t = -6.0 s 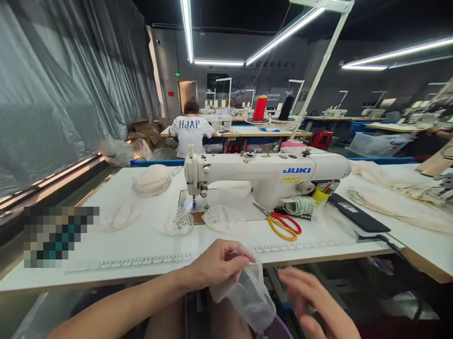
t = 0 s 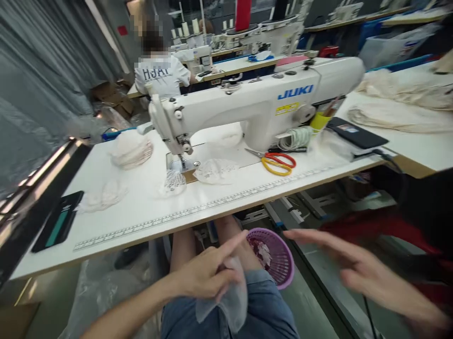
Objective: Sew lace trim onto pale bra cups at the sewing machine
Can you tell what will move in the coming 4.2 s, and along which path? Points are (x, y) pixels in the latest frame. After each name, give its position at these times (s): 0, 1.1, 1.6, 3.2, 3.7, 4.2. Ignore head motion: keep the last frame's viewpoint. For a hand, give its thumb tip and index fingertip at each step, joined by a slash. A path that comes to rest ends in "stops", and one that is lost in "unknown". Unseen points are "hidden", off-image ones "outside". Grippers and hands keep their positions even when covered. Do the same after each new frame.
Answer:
sheer white mesh cup lining: (228, 297) (61, 174) (142, 169) hidden hidden (167, 175)
sheer white mesh cup lining: hidden hidden hidden (235, 142) (284, 134) (259, 216)
left hand: (237, 279)/(240, 234) (144, 182)/(147, 190) (170, 175)/(167, 175) unknown
right hand: (342, 270)/(293, 232) (160, 199)/(177, 205) (183, 185)/(187, 188) (247, 142)/(240, 146) (291, 165)/(279, 168) unknown

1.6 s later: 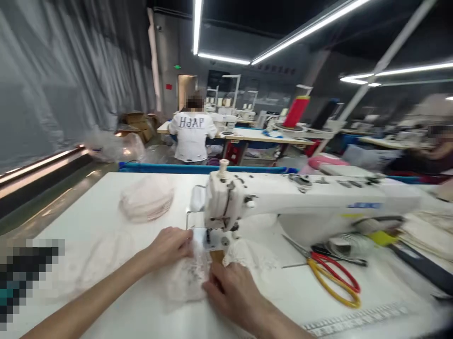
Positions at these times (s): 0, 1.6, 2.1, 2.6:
sheer white mesh cup lining: (190, 273) hidden hidden (238, 315)
white lace cup piece: (190, 277) hidden (195, 251) (195, 251)
sheer white mesh cup lining: hidden (297, 240) (437, 304) outside
right hand: (213, 280)/(219, 289) (316, 248)/(306, 250) outside unknown

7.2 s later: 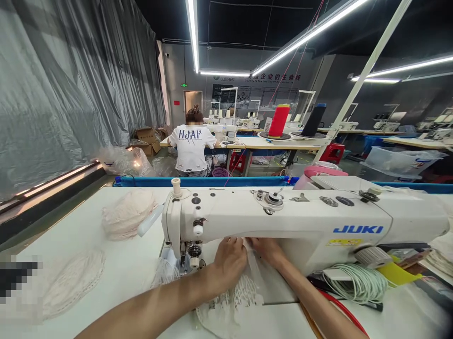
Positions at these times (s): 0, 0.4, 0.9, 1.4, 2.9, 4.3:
sheer white mesh cup lining: (166, 270) (166, 270) (166, 270) (166, 270) (166, 270) (165, 299)
white lace cup piece: (166, 270) (166, 270) (166, 270) (166, 270) (166, 270) (167, 292)
sheer white mesh cup lining: (253, 262) (243, 255) hidden hidden hidden hidden
sheer white mesh cup lining: hidden hidden (282, 309) outside outside (224, 294)
left hand: (236, 262)/(243, 254) (220, 280)/(230, 268) (253, 250)/(256, 243) outside outside/(207, 338) outside/(144, 333)
right hand: (241, 230)/(240, 225) (242, 236)/(243, 233) (316, 296)/(295, 291) outside outside outside/(248, 307)

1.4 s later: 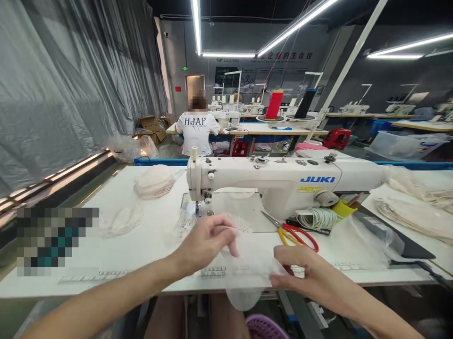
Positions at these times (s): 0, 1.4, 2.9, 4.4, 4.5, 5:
sheer white mesh cup lining: (185, 224) (185, 224) (188, 236) (191, 252) (192, 252) (199, 274)
white lace cup piece: (185, 224) (185, 224) (189, 232) (193, 241) (195, 243) (199, 267)
sheer white mesh cup lining: (249, 267) (223, 251) (229, 213) stops
left hand: (242, 232)/(237, 240) (219, 232)/(220, 236) (178, 249)/(180, 244) (187, 230)/(184, 222) (187, 236)/(188, 224) (191, 240)/(194, 243)
right hand: (269, 278)/(282, 284) (237, 237)/(245, 251) (247, 246)/(245, 233) (191, 219)/(194, 230) (192, 222)/(197, 234) (199, 238)/(208, 254)

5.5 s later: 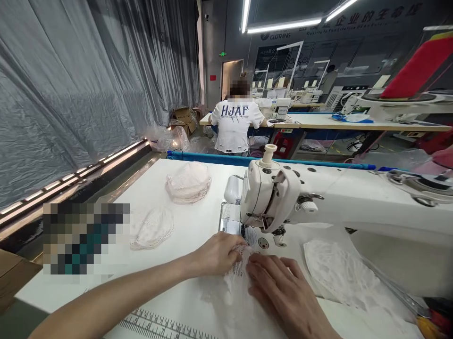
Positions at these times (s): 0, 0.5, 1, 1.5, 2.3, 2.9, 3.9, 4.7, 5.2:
sheer white mesh cup lining: (239, 294) (236, 290) (238, 261) (249, 252) (250, 246) (251, 246) (244, 238) (240, 228) (239, 224)
white lace cup piece: (241, 278) (241, 276) (238, 260) (249, 250) (251, 245) (252, 245) (245, 237) (240, 228) (239, 224)
left hand: (240, 253)/(249, 250) (234, 247)/(242, 250) (238, 240)/(234, 243) (248, 267)/(241, 265) (240, 251)/(244, 258) (241, 259)/(246, 263) (247, 266)/(247, 257) (245, 259)/(247, 242) (245, 259)/(245, 243)
right hand: (259, 274)/(249, 270) (254, 275)/(248, 262) (255, 248)/(249, 239) (254, 278)/(250, 260) (271, 270)/(255, 270) (268, 275)/(254, 279) (259, 278)/(250, 253) (255, 275)/(249, 252) (254, 271)/(250, 245)

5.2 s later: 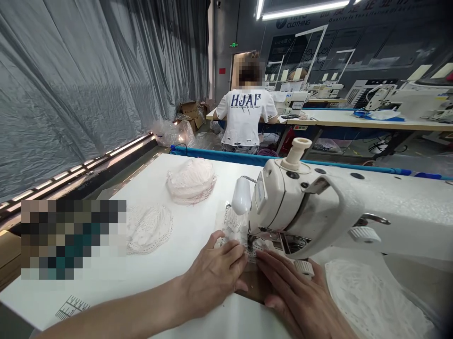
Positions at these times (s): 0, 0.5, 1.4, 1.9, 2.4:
sheer white mesh cup lining: (245, 234) (236, 221) outside hidden hidden
white lace cup piece: (245, 234) (236, 221) outside hidden hidden
left hand: (251, 278)/(251, 258) (242, 260)/(237, 241) outside unknown
right hand: (263, 295)/(257, 260) (266, 278)/(259, 255) outside unknown

